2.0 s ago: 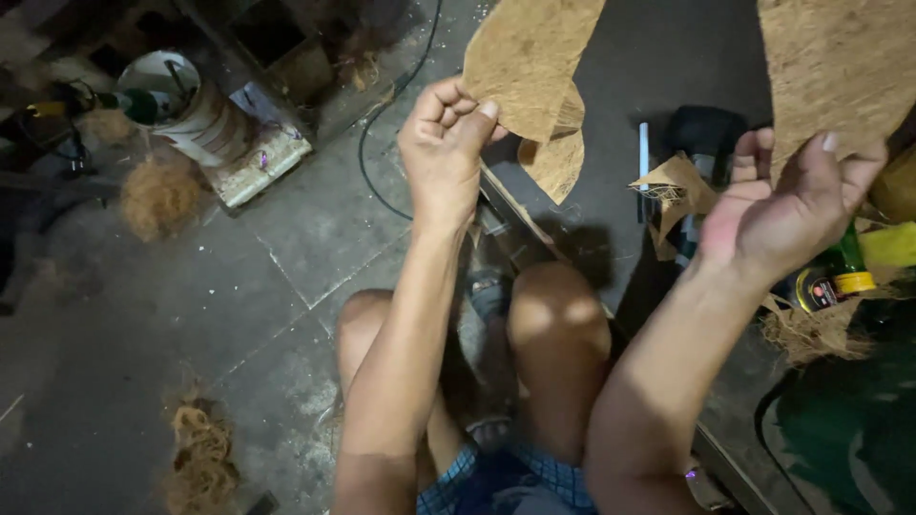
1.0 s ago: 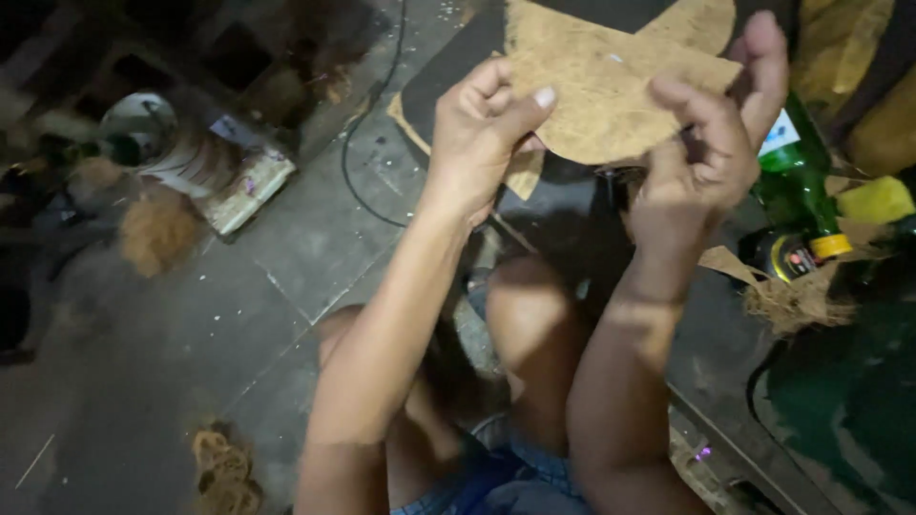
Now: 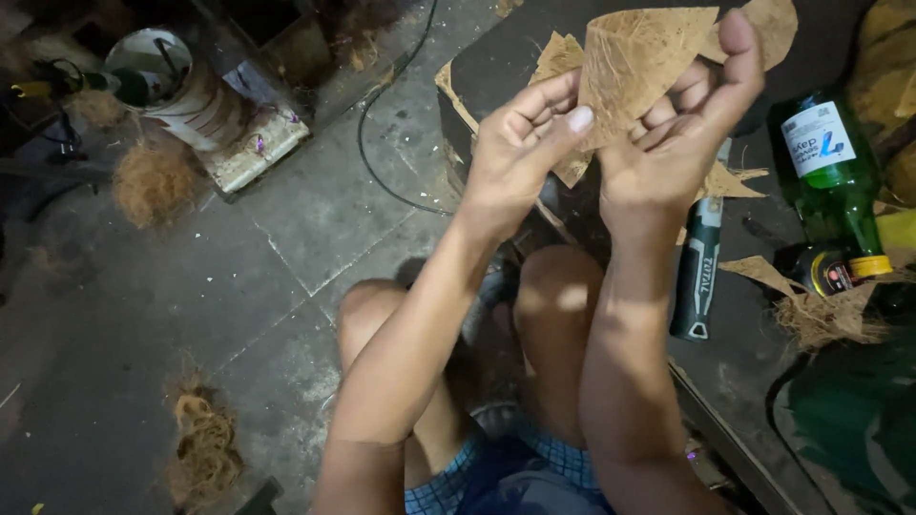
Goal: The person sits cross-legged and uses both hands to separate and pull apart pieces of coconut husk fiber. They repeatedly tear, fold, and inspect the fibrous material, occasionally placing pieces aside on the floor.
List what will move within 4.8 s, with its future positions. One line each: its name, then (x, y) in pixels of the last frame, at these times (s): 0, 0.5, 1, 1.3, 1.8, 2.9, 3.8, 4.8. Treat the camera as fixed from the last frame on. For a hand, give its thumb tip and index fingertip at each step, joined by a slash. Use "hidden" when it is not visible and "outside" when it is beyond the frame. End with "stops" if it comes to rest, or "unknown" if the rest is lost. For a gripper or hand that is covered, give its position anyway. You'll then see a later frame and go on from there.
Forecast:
curved coconut fiber sheet piece: (633, 64) (604, 75) (599, 93) (590, 97) (587, 100) (583, 104) (628, 92) (648, 75)
left hand: (587, 118)/(592, 73) (579, 127)/(564, 77) (589, 126)/(581, 87) (582, 126)/(573, 93) (580, 126)/(571, 96) (578, 127)/(567, 99) (598, 156)/(581, 108) (585, 141)/(555, 82)
right hand: (602, 99)/(726, 28) (620, 108)/(640, 81) (611, 112)/(640, 104) (609, 109)/(634, 104) (609, 107)/(635, 105) (602, 111)/(639, 108) (656, 93)/(702, 104) (751, 94)/(727, 90)

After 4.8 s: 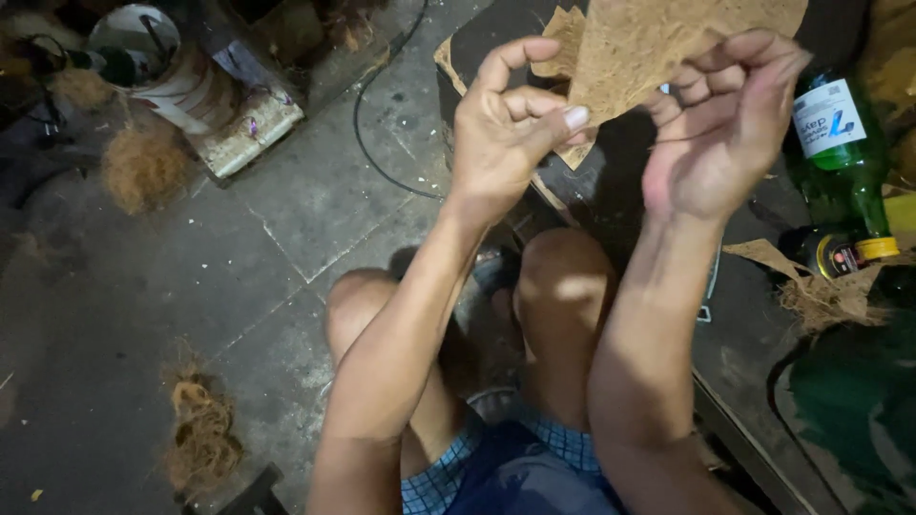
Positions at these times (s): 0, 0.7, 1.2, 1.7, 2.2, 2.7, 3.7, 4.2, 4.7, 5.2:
curved coconut fiber sheet piece: (651, 43) (607, 76) (599, 46) (595, 35) (574, 39) (601, 42) (648, 36) (684, 34) (683, 34) (678, 19)
coconut fiber craft of joined petals: (563, 50) (563, 50) (563, 50) (563, 50) (563, 50) (563, 50) (563, 50) (629, 65) (627, 38) (623, 54)
left hand: (585, 114)/(554, 53) (552, 110)/(544, 44) (555, 98)/(521, 38) (558, 105)/(540, 43) (552, 101)/(518, 40) (572, 108)/(568, 115) (616, 85)/(615, 87) (563, 97)/(583, 50) (526, 93)/(541, 86) (536, 131)/(544, 132)
right hand: (758, 61)/(733, 58) (639, 80)/(664, 80) (601, 109)/(608, 79) (595, 80)/(594, 93) (552, 111)/(573, 98) (583, 95)/(588, 73) (636, 111)/(649, 75) (662, 63)/(672, 60) (646, 69)/(651, 86) (636, 60)/(644, 76)

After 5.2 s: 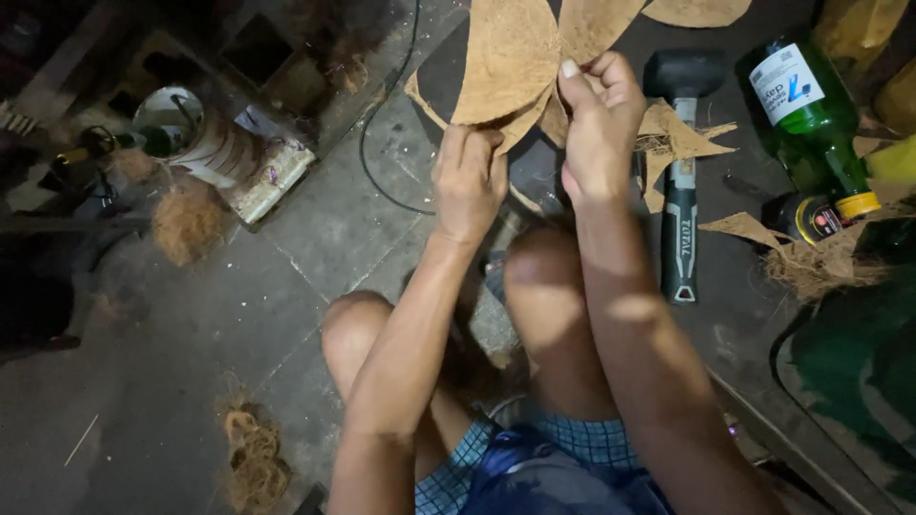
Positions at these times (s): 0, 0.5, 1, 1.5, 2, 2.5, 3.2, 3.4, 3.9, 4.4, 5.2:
curved coconut fiber sheet piece: (595, 23) (601, 31) (579, 51) (559, 60) (528, 75) (598, 63) (534, 86) (529, 92) (524, 99) (549, 97) (508, 106)
coconut fiber craft of joined petals: (507, 72) (520, 84) (499, 86) (492, 97) (498, 138) (489, 105) (471, 112) (466, 115) (501, 149) (499, 144) (495, 156)
left hand: (489, 143)/(494, 142) (554, 187)/(528, 156) (516, 158)/(520, 106) (510, 133)/(506, 120) (500, 134)/(507, 125) (497, 126)/(499, 122) (494, 134)/(503, 129) (495, 137)/(504, 121) (500, 137)/(508, 121) (507, 141)/(509, 139) (497, 145)/(502, 137)
right hand: (567, 65)/(576, 78) (578, 75)/(592, 87) (571, 98)/(584, 112) (557, 96)/(558, 84) (550, 111)/(547, 102) (592, 91)/(593, 92) (536, 114)/(535, 114) (535, 118)/(531, 114) (544, 116)/(540, 114) (566, 108)/(560, 104) (545, 125)/(533, 113)

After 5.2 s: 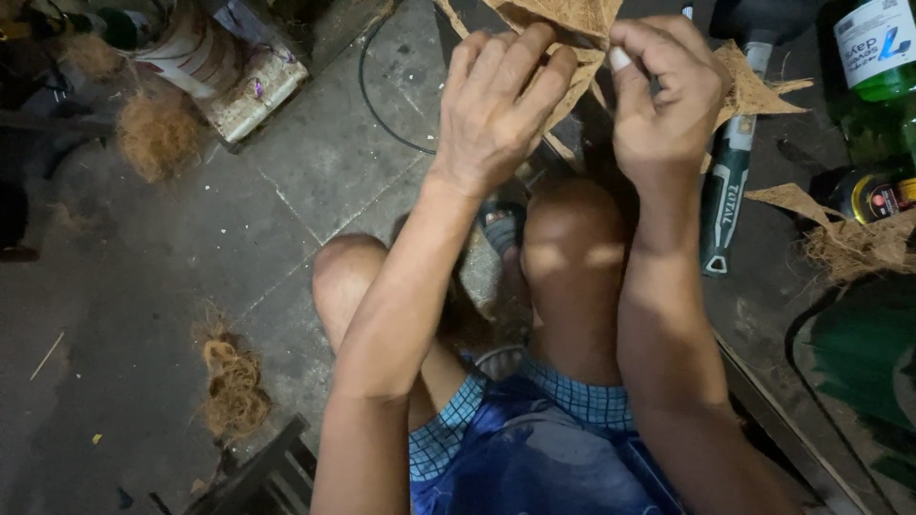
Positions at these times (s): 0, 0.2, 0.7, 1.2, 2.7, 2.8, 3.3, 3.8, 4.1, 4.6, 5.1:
curved coconut fiber sheet piece: (575, 17) (574, 19) outside (648, 0) (635, 4) (634, 4) (617, 5) (609, 5) (597, 2) outside outside
coconut fiber craft of joined petals: (570, 74) (574, 76) (556, 56) (555, 29) (557, 22) (556, 17) (546, 23) (535, 25) (525, 24) (545, 73) (537, 75)
left hand: (560, 65)/(567, 56) (562, 66)/(566, 61) (532, 40)/(555, 26) (542, 63)/(565, 45) (543, 65)/(570, 47) (544, 69)/(569, 48) (547, 71)/(563, 55) (554, 70)/(574, 54) (549, 61)/(563, 55) (522, 49)/(533, 29) (530, 58)/(528, 15)
right hand: (617, 48)/(605, 30) (616, 48)/(606, 29) (591, 59)/(604, 44) (594, 77)/(598, 49) (587, 81)/(591, 69) (584, 84)/(587, 78) (580, 85)/(592, 68) (571, 91)/(589, 71) (567, 85)/(572, 51) (574, 77)/(577, 56) (577, 64)/(560, 58)

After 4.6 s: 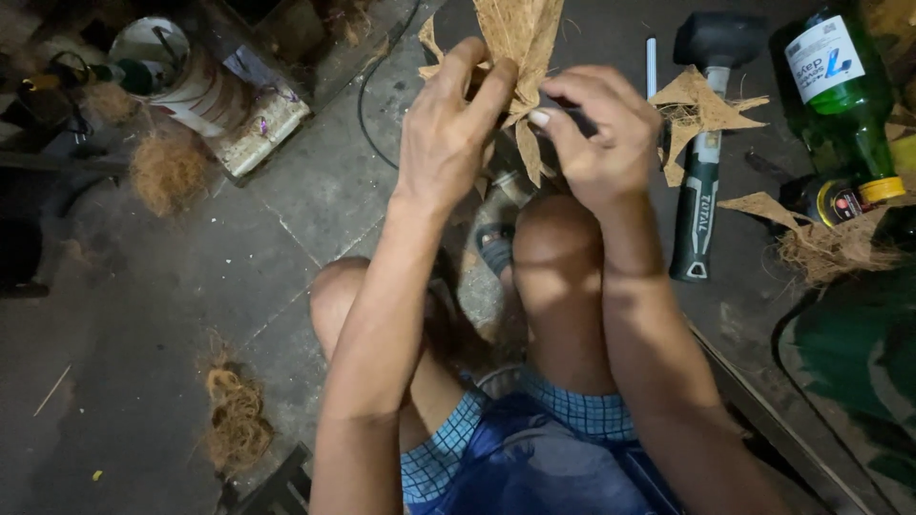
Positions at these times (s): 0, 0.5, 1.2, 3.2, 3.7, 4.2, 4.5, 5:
coconut fiber craft of joined petals: (518, 103) (510, 106) (541, 101) (535, 38) (523, 27) (455, 70) stops
left hand: (497, 84)/(504, 67) (505, 91)/(500, 55) (386, 41)/(371, 9) (503, 50)/(542, 19) (498, 11)/outside outside outside (421, 25)/outside
right hand: (543, 106)/(545, 88) (546, 94)/(530, 90) (588, 66)/(588, 58) unknown

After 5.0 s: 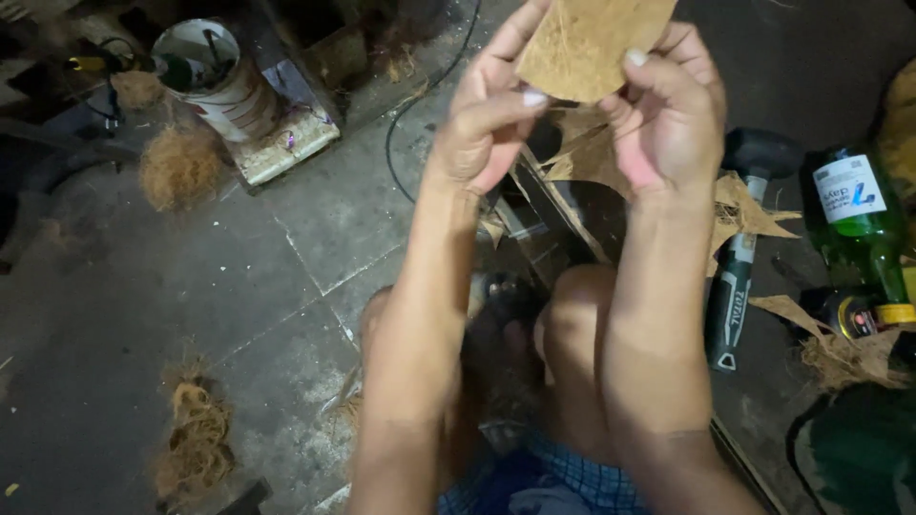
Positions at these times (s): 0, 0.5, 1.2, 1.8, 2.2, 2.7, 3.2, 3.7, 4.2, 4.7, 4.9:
curved coconut fiber sheet piece: (594, 46) (535, 43) (554, 54) (552, 60) (551, 61) (587, 65) (587, 70) (590, 72) (590, 75) (581, 86) (580, 87)
left hand: (547, 101)/outside (557, 68)/(528, 5) (580, 85)/(551, 25) (577, 83)/(550, 32) (577, 80)/(552, 38) (574, 105)/(560, 40) (573, 101)/(558, 45) (576, 103)/(558, 47) (582, 109)/(561, 48) (563, 65)/(553, 63) (558, 68)/(551, 67)
right hand: (626, 63)/(637, 43) (592, 68)/(606, 30) (588, 58)/(602, 67) (585, 59)/(605, 72) (585, 59)/(604, 72) (632, 40)/(651, 56) (637, 41)/(652, 58) (639, 45)/(654, 62) (637, 49)/(657, 62) (617, 63)/(639, 68) (614, 69)/(639, 70)

